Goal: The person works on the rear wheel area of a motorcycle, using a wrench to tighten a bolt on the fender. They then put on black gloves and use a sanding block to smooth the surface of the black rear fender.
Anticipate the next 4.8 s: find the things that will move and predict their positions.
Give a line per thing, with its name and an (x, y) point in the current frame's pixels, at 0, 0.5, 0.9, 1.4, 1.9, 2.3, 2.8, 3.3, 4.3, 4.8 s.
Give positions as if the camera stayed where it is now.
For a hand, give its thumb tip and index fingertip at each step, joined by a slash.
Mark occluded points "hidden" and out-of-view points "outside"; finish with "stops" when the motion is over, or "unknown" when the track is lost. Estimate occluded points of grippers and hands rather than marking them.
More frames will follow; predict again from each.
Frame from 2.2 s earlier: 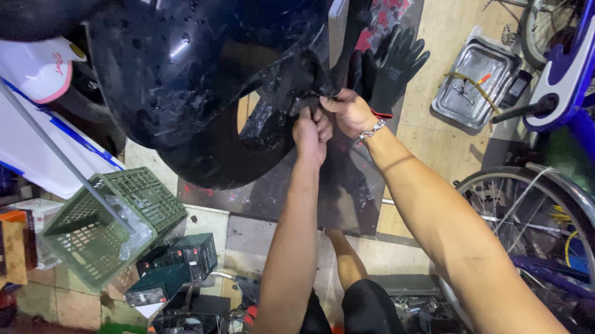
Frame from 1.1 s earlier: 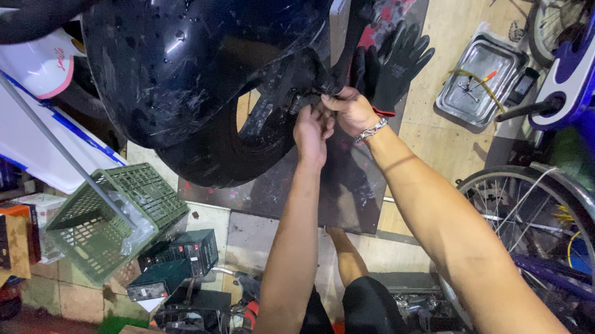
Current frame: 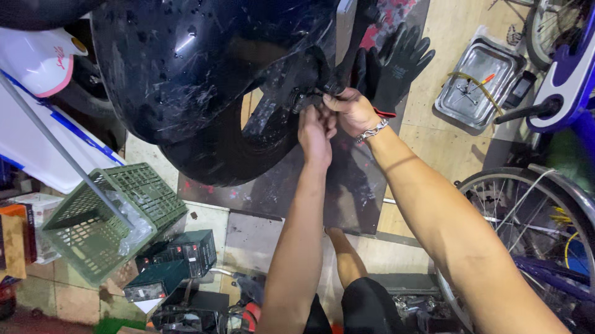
right hand: (327, 97)/(323, 98) (326, 99)/(323, 101) (327, 97)/(321, 95) (330, 100)/(326, 94) (382, 168)/(385, 153) (371, 183)/(377, 168) (316, 95)/(325, 87) (315, 95)/(322, 91) (314, 102)/(323, 94) (313, 99)/(322, 94)

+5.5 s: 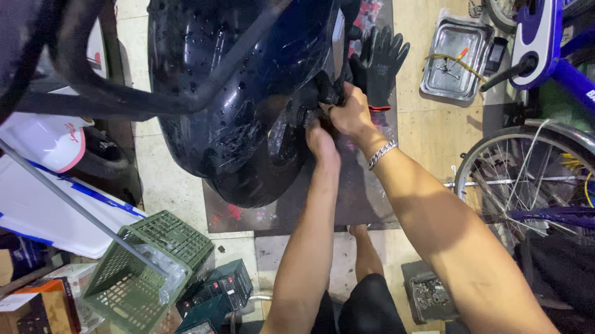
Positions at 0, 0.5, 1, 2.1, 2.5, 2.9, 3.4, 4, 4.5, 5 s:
left hand: (315, 118)/(324, 112) (313, 118)/(318, 111) (316, 116)/(324, 119) (318, 110)/(324, 119) (313, 117)/(323, 112) (315, 121)/(324, 118) (315, 119)/(326, 123) (313, 120)/(322, 115) (309, 121)/(318, 116) (306, 127)/(315, 118)
right hand: (323, 103)/(329, 94) (322, 102)/(328, 90) (324, 101)/(332, 91) (326, 103)/(332, 87) (323, 101)/(330, 83) (323, 104)/(330, 87) (322, 101)/(329, 81) stops

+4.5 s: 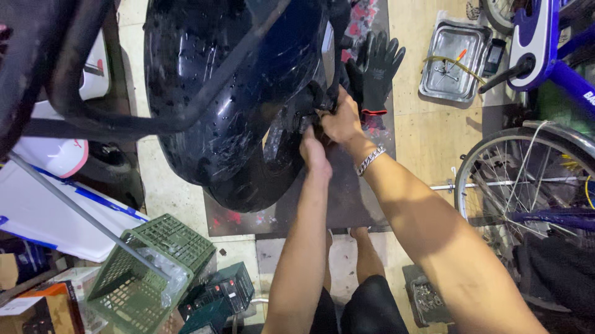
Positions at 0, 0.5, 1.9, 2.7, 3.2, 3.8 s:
small metal bolt fitting: (315, 116) (312, 122) (311, 120) (311, 123) (314, 130) hidden
left hand: (309, 124)/(318, 119) (306, 130)/(315, 122) (306, 128)/(317, 122) (304, 129)/(314, 125) (305, 136)/(315, 128) (314, 192)/(325, 195)
right hand: (317, 105)/(323, 83) (320, 114)/(324, 84) (315, 112)/(319, 90) (315, 112)/(320, 90) (322, 121)/(328, 94) (360, 187)/(367, 168)

